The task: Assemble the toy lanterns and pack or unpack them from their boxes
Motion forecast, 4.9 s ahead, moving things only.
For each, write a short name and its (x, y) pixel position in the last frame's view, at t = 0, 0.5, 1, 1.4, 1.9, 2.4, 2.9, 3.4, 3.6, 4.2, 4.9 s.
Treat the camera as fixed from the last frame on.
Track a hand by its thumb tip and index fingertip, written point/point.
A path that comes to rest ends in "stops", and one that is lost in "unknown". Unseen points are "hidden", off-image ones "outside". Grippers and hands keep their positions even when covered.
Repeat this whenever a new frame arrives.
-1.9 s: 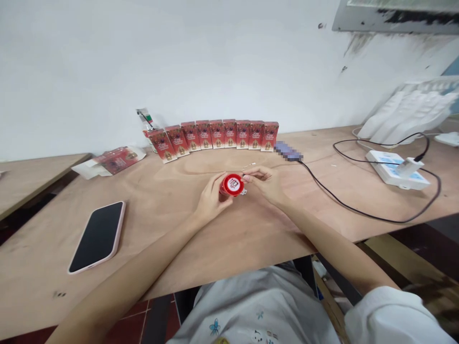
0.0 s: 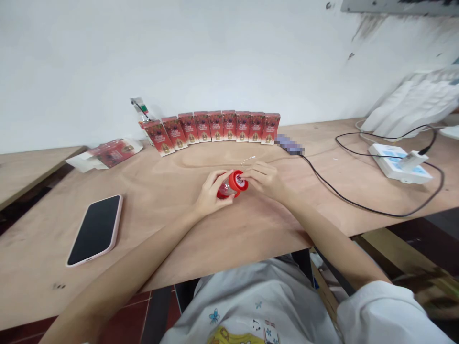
right hand: (245, 176)/(240, 181) (246, 175)/(240, 178) (245, 175)/(240, 177) (244, 175)/(240, 178) (246, 174)/(241, 178) (245, 175)/(240, 177) (240, 177)/(243, 173) (244, 168)/(243, 169) (247, 164)/(246, 166) (237, 190)/(233, 170) (235, 193)/(232, 176)

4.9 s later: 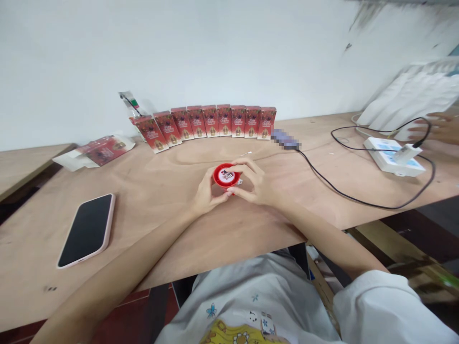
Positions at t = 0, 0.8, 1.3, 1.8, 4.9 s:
red toy lantern: (225, 178) (228, 182) (228, 180) (227, 181) (199, 162)
left hand: (232, 192)/(224, 168) (232, 192)/(227, 171) (231, 190)/(226, 170) (230, 190)/(227, 171) (193, 162)/(192, 157)
right hand: (230, 190)/(226, 173) (232, 176)/(234, 177) (233, 174)/(234, 175) (235, 175)/(233, 176) unknown

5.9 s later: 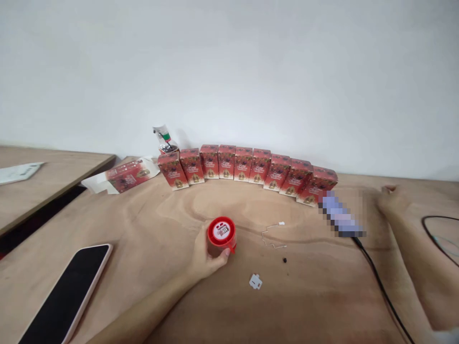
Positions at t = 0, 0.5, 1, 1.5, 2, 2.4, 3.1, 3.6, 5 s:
red toy lantern: (222, 236) (239, 267) outside (243, 325) (243, 336) outside outside outside outside
thin metal pin: hidden (325, 225) outside outside outside outside outside outside outside
left hand: (227, 249)/(221, 226) (238, 279)/(237, 251) outside/(254, 329) (244, 338)/(242, 315) outside/(251, 327) outside outside outside outside
right hand: (380, 189)/(382, 192) (338, 228)/(325, 236) outside outside outside outside outside outside outside

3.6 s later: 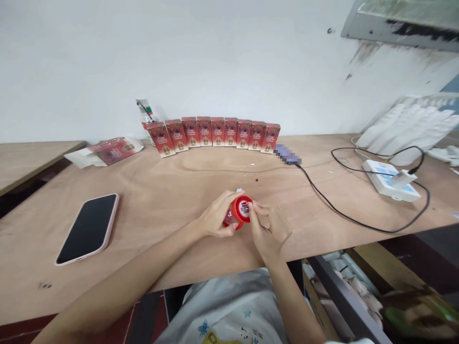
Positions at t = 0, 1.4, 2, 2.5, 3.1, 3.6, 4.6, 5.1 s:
left hand: (240, 225)/(246, 193) (243, 230)/(243, 194) (243, 230)/(247, 208) (245, 227)/(247, 197) (246, 229)/(248, 198) stops
right hand: (252, 207)/(251, 210) (252, 214)/(248, 215) (252, 214)/(249, 215) (250, 216)/(246, 219) (251, 214)/(249, 216) (251, 214)/(248, 216) (254, 214)/(252, 220) (253, 216)/(253, 221)

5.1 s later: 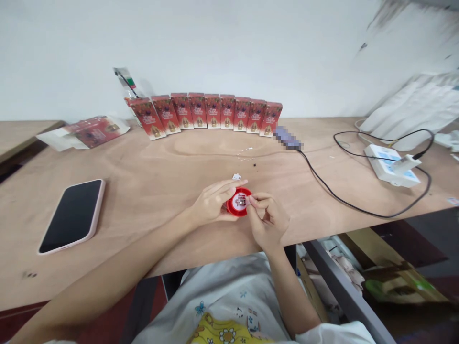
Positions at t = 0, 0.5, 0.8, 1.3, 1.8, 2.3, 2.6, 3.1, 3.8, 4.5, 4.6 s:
red toy lantern: (238, 202) (238, 204) (238, 204) (237, 204) (238, 205) (238, 198) (234, 193) (233, 193) (230, 190) (230, 188) (233, 190)
small black plastic switch piece: (255, 165) (255, 165) (255, 165) (255, 165) (255, 165) (255, 165) (255, 165) (255, 165) (254, 165) (239, 182) (242, 184)
thin metal pin: (247, 198) (248, 201) (248, 200) (246, 200) (246, 203) (248, 196) (275, 182) (266, 185) hidden hidden hidden
left hand: (243, 217)/(246, 187) (242, 220)/(247, 189) (243, 219)/(249, 190) (242, 219)/(244, 199) (243, 221)/(245, 203) (242, 211)/(240, 194) (238, 207)/(237, 192) (237, 208)/(234, 194) (236, 200)/(232, 173) (237, 197)/(232, 179) (239, 201)/(236, 182)
right hand: (249, 203)/(249, 209) (253, 205)/(256, 218) (253, 206)/(255, 219) (251, 204)/(252, 216) (250, 207)/(253, 222) (253, 202)/(252, 209) (281, 182)/(279, 182) (267, 185)/(269, 187) (255, 166)/(255, 167) (245, 187)/(242, 182) (245, 187)/(244, 183)

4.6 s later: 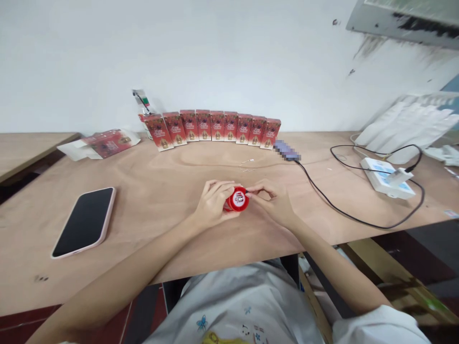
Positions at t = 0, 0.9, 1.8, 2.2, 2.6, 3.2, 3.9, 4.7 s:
small black plastic switch piece: (247, 192) (245, 196) (238, 194) (237, 196) (240, 195) (243, 195) hidden hidden
right hand: (248, 196)/(247, 192) (247, 200)/(244, 201) (245, 194)/(241, 195) (246, 196)/(243, 197) (248, 196)/(244, 197) (248, 195)/(244, 197) (264, 188)/(262, 191) (244, 199)/(244, 191)

